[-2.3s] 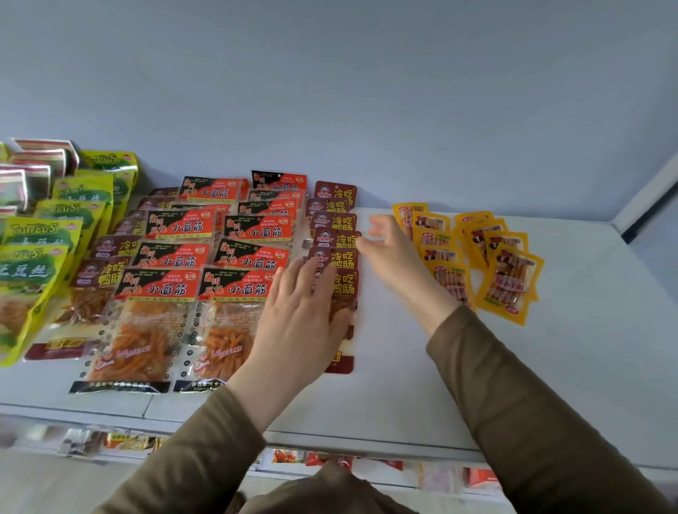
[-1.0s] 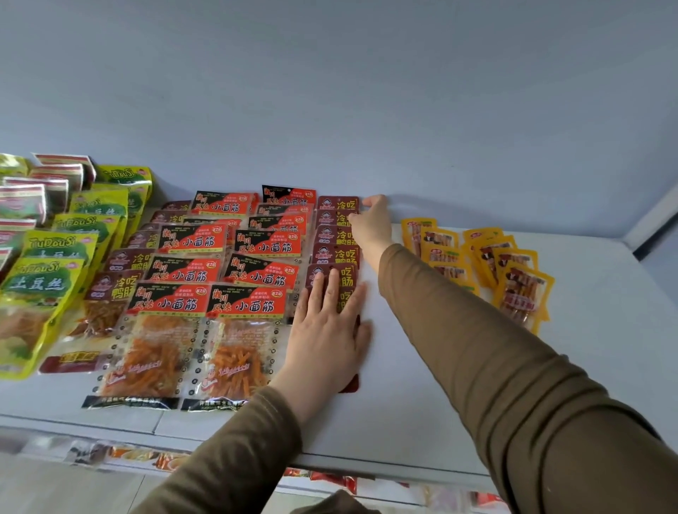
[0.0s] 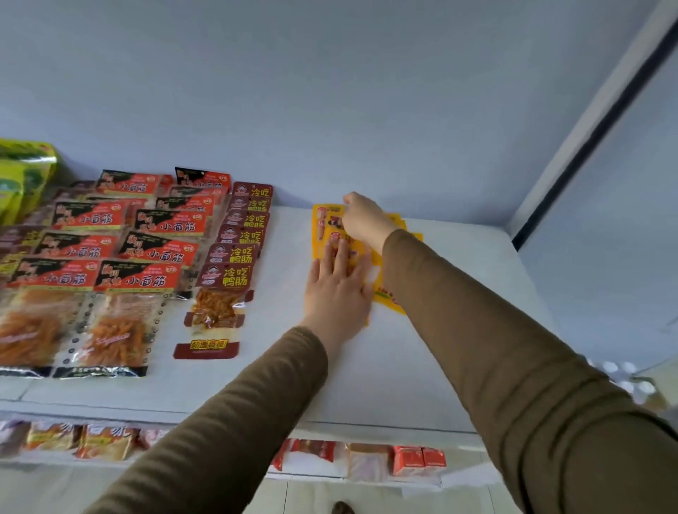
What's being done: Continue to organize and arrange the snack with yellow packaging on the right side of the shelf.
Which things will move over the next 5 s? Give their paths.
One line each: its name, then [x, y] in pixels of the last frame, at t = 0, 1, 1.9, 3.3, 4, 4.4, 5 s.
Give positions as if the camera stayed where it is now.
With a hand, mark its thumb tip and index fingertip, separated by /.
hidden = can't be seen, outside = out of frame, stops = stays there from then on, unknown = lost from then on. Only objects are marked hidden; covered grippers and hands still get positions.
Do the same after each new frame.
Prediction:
bunch of yellow snack packets: [339, 258] [302, 252] [303, 279] [290, 274] stops
left hand: [370, 276]/[366, 247] [324, 282]/[328, 254] [336, 301]/[325, 270] [316, 291]/[304, 254] [286, 242]/[277, 231] [280, 237]/[272, 218] [317, 334]/[317, 290]
right hand: [351, 213]/[348, 198] [288, 186]/[292, 207] [285, 215]/[289, 218] [301, 223]/[285, 213] [313, 236]/[320, 214] [324, 228]/[328, 207] [309, 255]/[296, 238]

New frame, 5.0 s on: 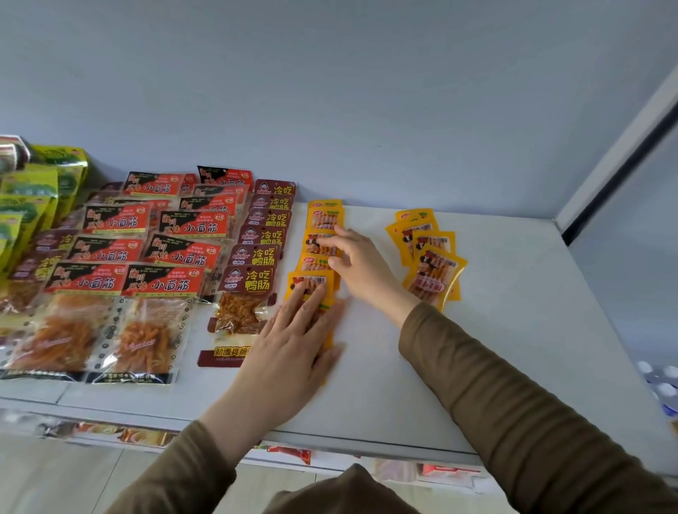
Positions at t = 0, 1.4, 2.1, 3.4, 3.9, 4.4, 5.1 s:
bunch of yellow snack packets: [431, 256] [431, 256] [431, 256] [406, 291] [393, 280] [385, 281] [387, 287]
left hand: [341, 344]/[342, 296] [346, 307]/[337, 265] [377, 306]/[366, 256] [431, 311]/[427, 270] [419, 295]/[403, 258] [410, 293]/[393, 248] [352, 263]/[355, 227]
right hand: [333, 256]/[320, 238] [348, 197]/[354, 194] [392, 206]/[385, 195] [398, 215]/[407, 203] [392, 220]/[394, 198] [385, 220]/[378, 196] [394, 257]/[405, 235]

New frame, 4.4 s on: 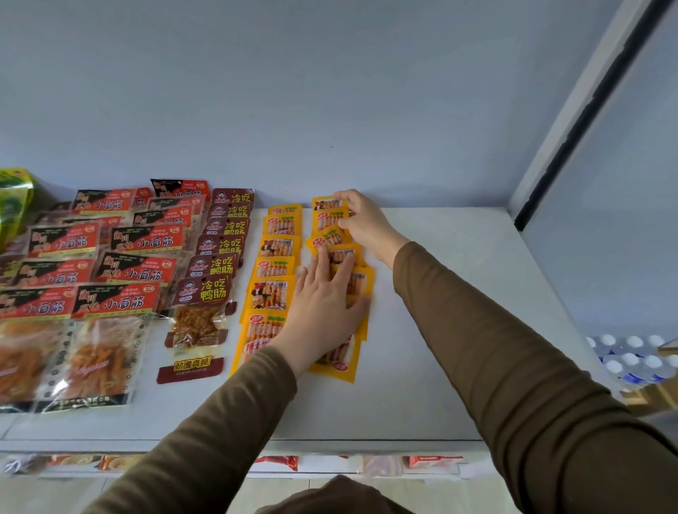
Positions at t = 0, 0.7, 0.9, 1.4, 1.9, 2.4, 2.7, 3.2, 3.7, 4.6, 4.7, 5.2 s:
bunch of yellow snack packets: [270, 283] [270, 283] [270, 283] [281, 299] [274, 300] [263, 287] [263, 287] [263, 287] [263, 287] [273, 296] [265, 288] [265, 288]
left hand: [368, 290]/[350, 247] [311, 265]/[312, 229] [309, 283]/[305, 237] [320, 228]/[312, 217] [299, 242]/[299, 231] [331, 323]/[313, 284] [340, 356]/[329, 295] [342, 345]/[323, 288] [334, 271]/[313, 237] [296, 240]/[291, 219] [296, 269]/[292, 248] [319, 288]/[311, 266]
right hand: [344, 220]/[336, 197] [352, 255]/[363, 233] [357, 264]/[362, 241] [352, 218]/[362, 202] [364, 220]/[373, 208] [365, 256]/[371, 236] [354, 273]/[355, 248] [348, 277]/[358, 247] [355, 233]/[362, 215] [364, 233]/[364, 217] [371, 252]/[366, 237] [355, 286]/[352, 263]

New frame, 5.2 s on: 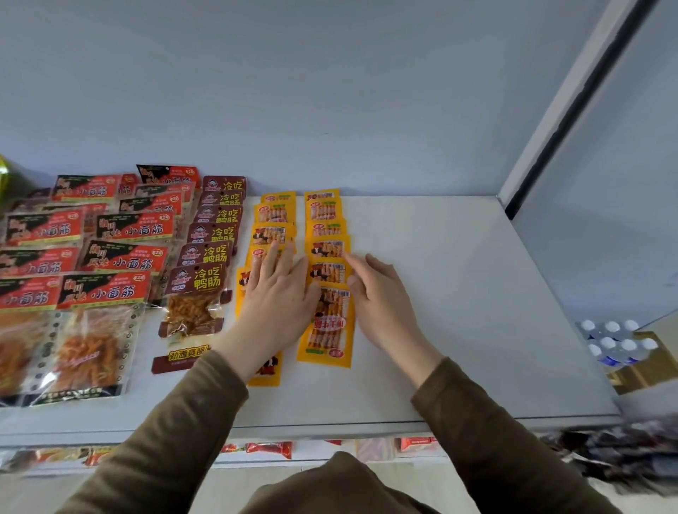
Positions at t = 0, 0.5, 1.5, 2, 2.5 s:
bunch of yellow snack packets: [260, 276] [260, 276] [263, 281] [253, 283] [240, 299]
left hand: [316, 275]/[307, 254] [332, 337]/[316, 279] [278, 295]/[268, 253] [264, 330]/[257, 280] [269, 343]/[263, 283]
right hand: [352, 273]/[348, 251] [348, 302]/[360, 279] [314, 273]/[321, 242] [313, 297]/[318, 263] [287, 331]/[294, 287]

